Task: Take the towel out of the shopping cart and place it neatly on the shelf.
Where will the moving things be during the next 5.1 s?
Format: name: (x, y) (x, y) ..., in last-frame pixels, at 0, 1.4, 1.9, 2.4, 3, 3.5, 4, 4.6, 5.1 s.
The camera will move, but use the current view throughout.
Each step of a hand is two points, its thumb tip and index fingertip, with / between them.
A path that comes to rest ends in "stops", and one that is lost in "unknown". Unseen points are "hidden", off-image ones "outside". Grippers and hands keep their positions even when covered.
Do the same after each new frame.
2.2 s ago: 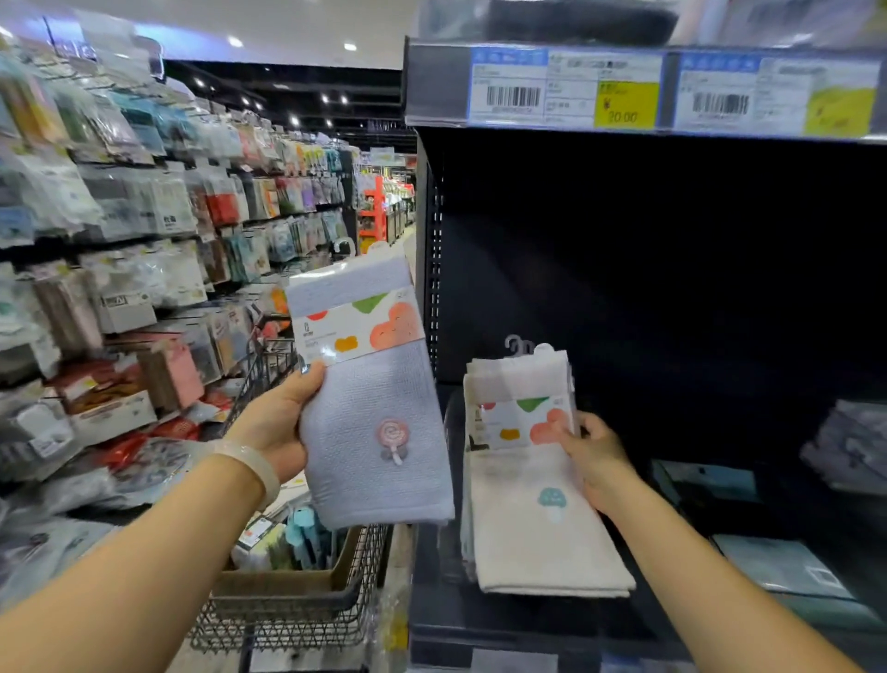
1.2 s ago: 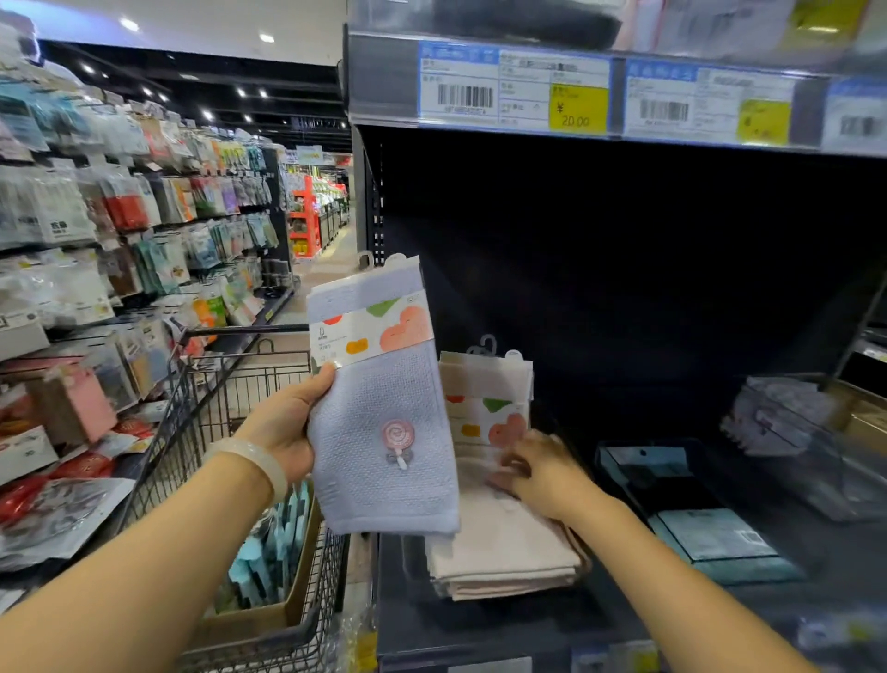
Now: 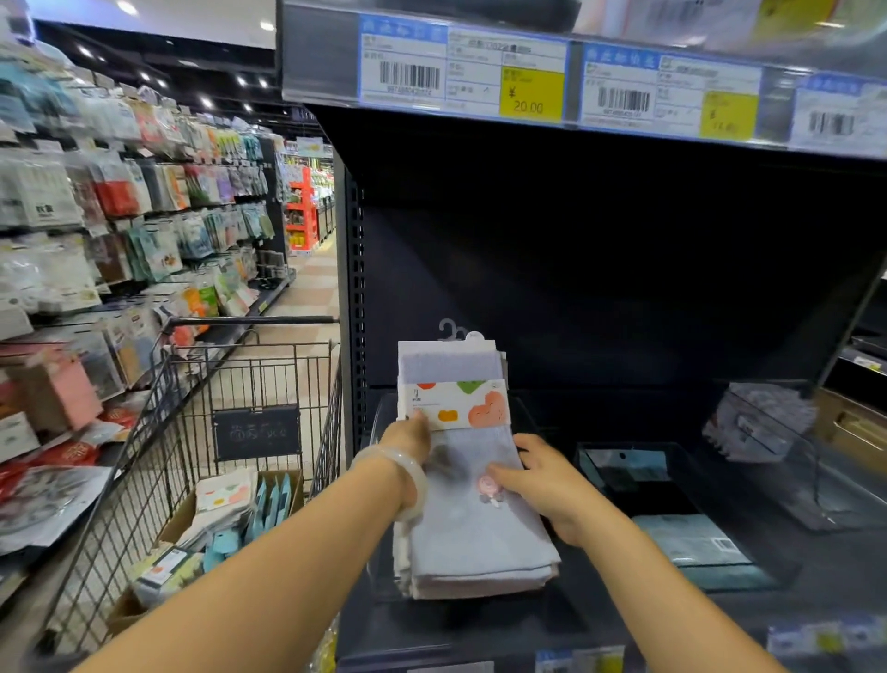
pale pink towel with mushroom motif: (222, 502) (222, 502) (222, 502) (222, 502) (216, 509) (203, 494) (195, 504) (192, 459) (113, 444)
pale pink towel with mushroom motif: hidden hidden hidden hidden hidden (239, 461) (237, 511) (236, 443) (196, 415)
left hand: (417, 416)/(415, 433) (97, 560)/(94, 526) (116, 536)/(122, 517) (173, 514)/(172, 517) (187, 506)/(182, 511) (181, 489)/(185, 492) (175, 497)/(174, 495) (180, 445)/(178, 453) (89, 432)/(99, 440)
right hand: (479, 472)/(491, 445) (159, 543)/(173, 517) (173, 518)/(185, 508) (223, 484)/(233, 478) (231, 488)/(240, 493) (222, 470)/(223, 473) (231, 499)/(247, 500) (234, 431)/(241, 427) (210, 401)/(217, 393)

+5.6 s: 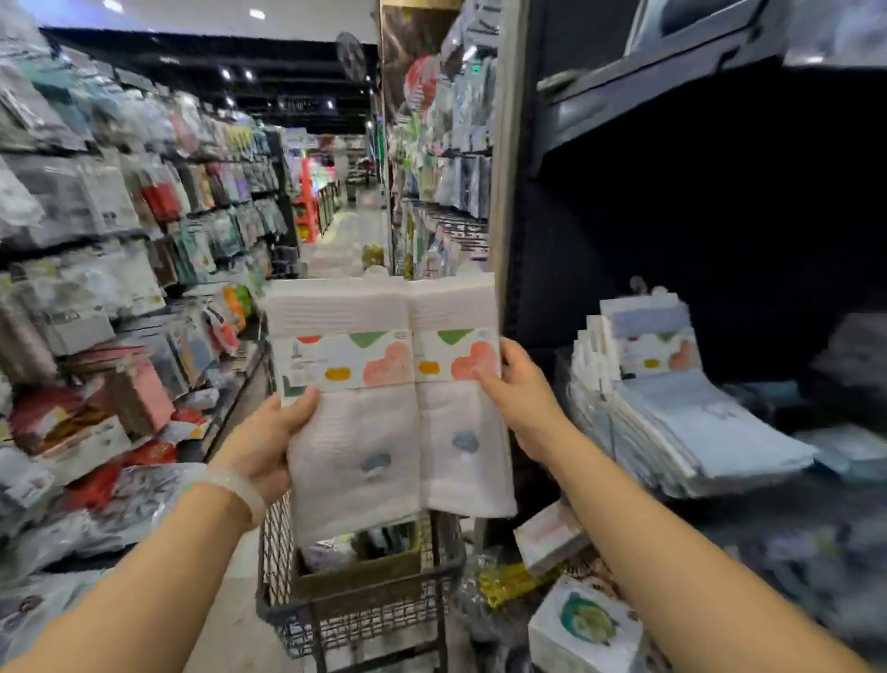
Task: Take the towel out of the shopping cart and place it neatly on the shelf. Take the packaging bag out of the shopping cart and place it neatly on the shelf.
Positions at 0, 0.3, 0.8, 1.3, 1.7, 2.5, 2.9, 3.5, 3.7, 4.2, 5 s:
pale pink towel with mushroom motif: (346, 407) (458, 377) (558, 350) (548, 357) (587, 333) (630, 394) (623, 399) (645, 388) stops
pale pink towel with mushroom motif: (460, 395) (605, 372) (745, 361) (690, 384) (728, 479) (728, 479) (728, 479) hidden hidden hidden hidden
left hand: (319, 389)/(337, 378) (436, 350)/(462, 344) (565, 316)/(607, 311) (582, 317)/(589, 312) (634, 281)/(657, 280) (636, 356)/(617, 357) (642, 359)/(620, 361) (503, 429)/(465, 386) (434, 478)/(403, 443) (334, 543)/(310, 509) (331, 497)/(319, 488)
right hand: (468, 351)/(470, 341) (612, 324)/(617, 306) (735, 316)/(719, 301) (673, 355)/(693, 346) (729, 326)/(678, 330) (749, 404)/(735, 387) (734, 388)/(716, 369) (529, 397)/(515, 367) (458, 462)/(448, 428) (406, 506)/(402, 481) (359, 528)/(367, 483)

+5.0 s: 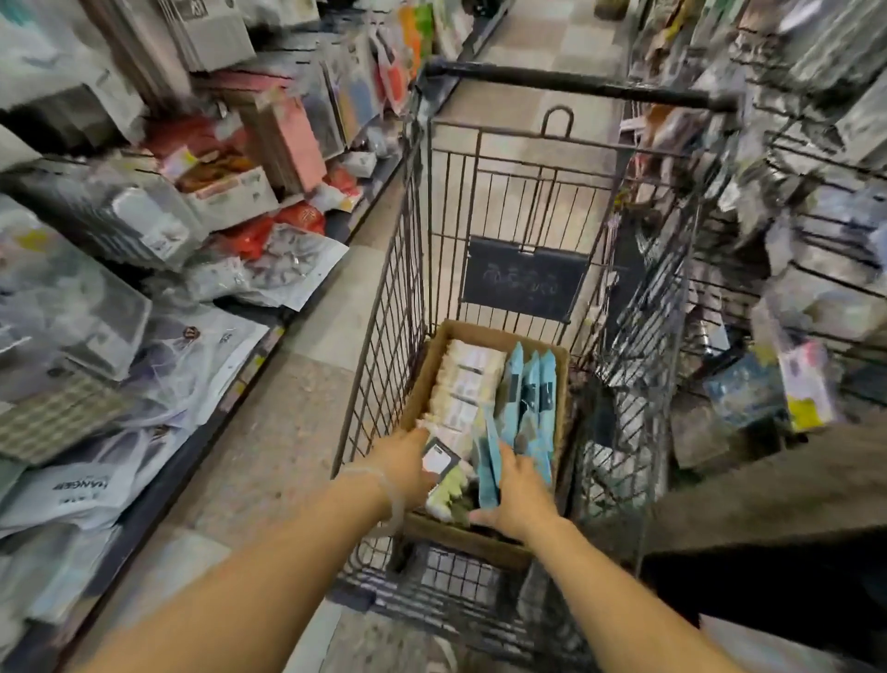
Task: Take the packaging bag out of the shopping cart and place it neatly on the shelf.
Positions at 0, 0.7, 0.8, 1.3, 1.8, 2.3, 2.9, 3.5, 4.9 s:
teal packaging bag with black contents: (488, 465) (500, 471) (498, 467) (508, 458) (520, 418) (514, 341) (478, 359) outside hidden
teal packaging bag with black contents: hidden hidden hidden (531, 430) (516, 300) (455, 261) (646, 472) hidden hidden
left hand: (438, 471)/(428, 432) (445, 438)/(440, 421) (448, 438)/(441, 422) (434, 437)/(430, 422) (500, 389)/(478, 345) (480, 320)/(477, 334) (439, 344)/(447, 351) outside unknown
right hand: (466, 516)/(500, 436) (523, 474)/(522, 466) (512, 473)/(518, 470) (529, 455)/(532, 457) (598, 356)/(609, 355) (544, 337)/(550, 351) (683, 486)/(703, 481) unknown

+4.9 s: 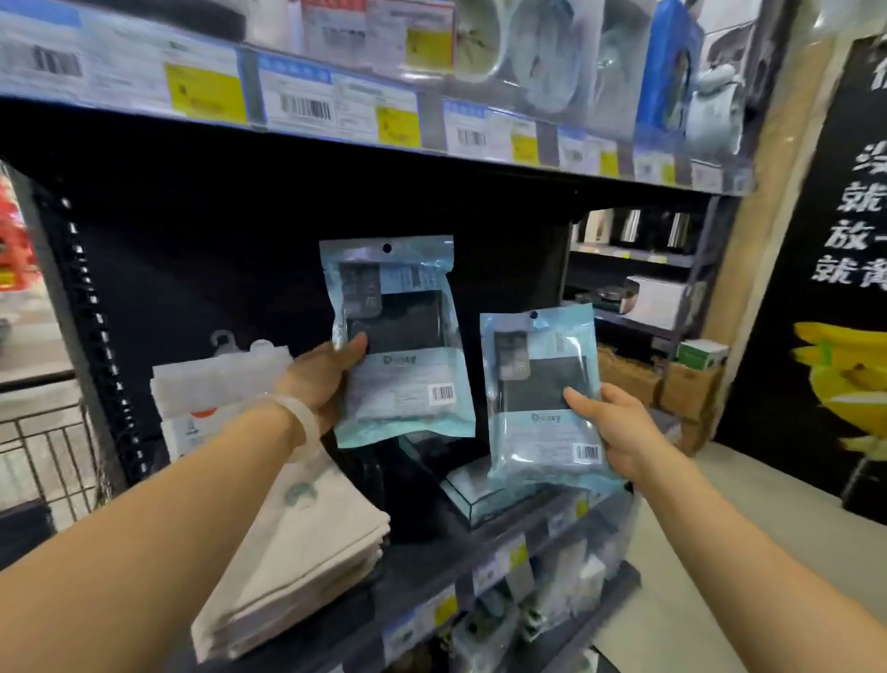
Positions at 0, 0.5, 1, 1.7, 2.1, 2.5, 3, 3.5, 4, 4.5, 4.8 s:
teal packaging bag with black contents: (396, 340) (378, 331) (403, 359) (450, 424) (460, 441) (461, 442) (456, 447) (456, 447) hidden hidden hidden
teal packaging bag with black contents: (546, 400) (483, 424) (482, 450) (502, 478) (502, 478) (502, 478) (502, 478) hidden hidden hidden hidden
left hand: (368, 335)/(382, 343) (365, 324)/(368, 338) (396, 351)/(407, 360) (445, 413)/(438, 424) (455, 436)/(456, 440) (460, 435)/(447, 446) (444, 415)/(414, 370) outside unknown
right hand: (559, 394)/(561, 392) (483, 413)/(485, 409) (479, 437)/(479, 421) (491, 406)/(484, 399) (486, 428)/(482, 415) (488, 435)/(487, 421) (449, 407)/(440, 376) outside outside outside outside

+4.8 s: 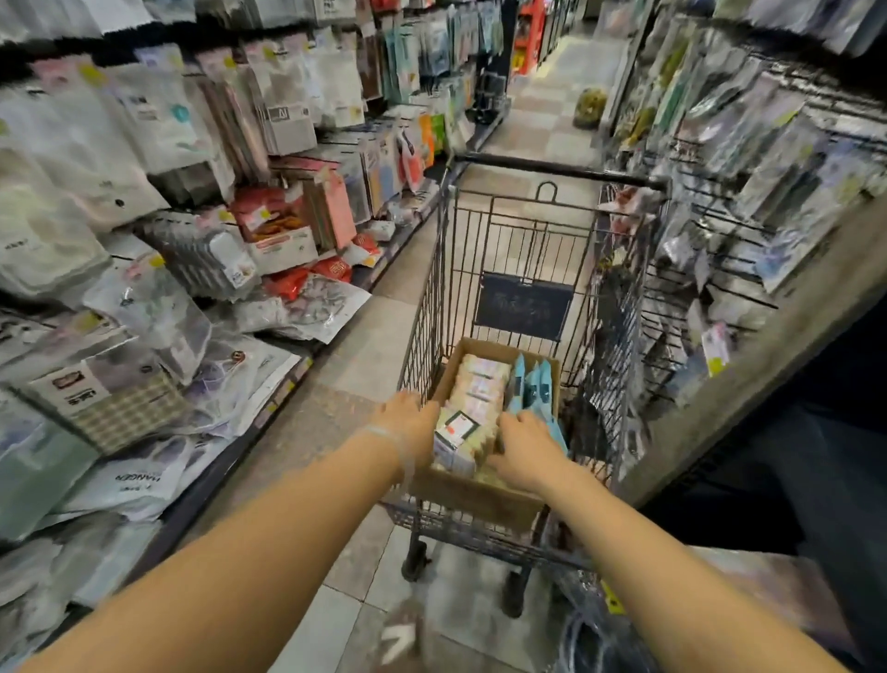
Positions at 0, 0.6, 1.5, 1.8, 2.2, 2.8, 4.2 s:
teal packaging bag with black contents: (552, 437) (516, 426) (537, 341) (493, 318) (470, 339) (481, 321) outside
teal packaging bag with black contents: (517, 386) (517, 386) (517, 386) (517, 386) (514, 383) (535, 360) hidden
left hand: (424, 445)/(427, 405) (457, 416)/(466, 391) (526, 345)/(511, 339) (485, 326)/(478, 333) (463, 348)/(455, 352) (476, 330)/(468, 333) outside/(801, 499)
right hand: (484, 456)/(498, 422) (518, 434)/(549, 404) (577, 333)/(572, 310) (561, 310)/(566, 316) (505, 398)/(525, 397) (545, 377)/(549, 371) outside

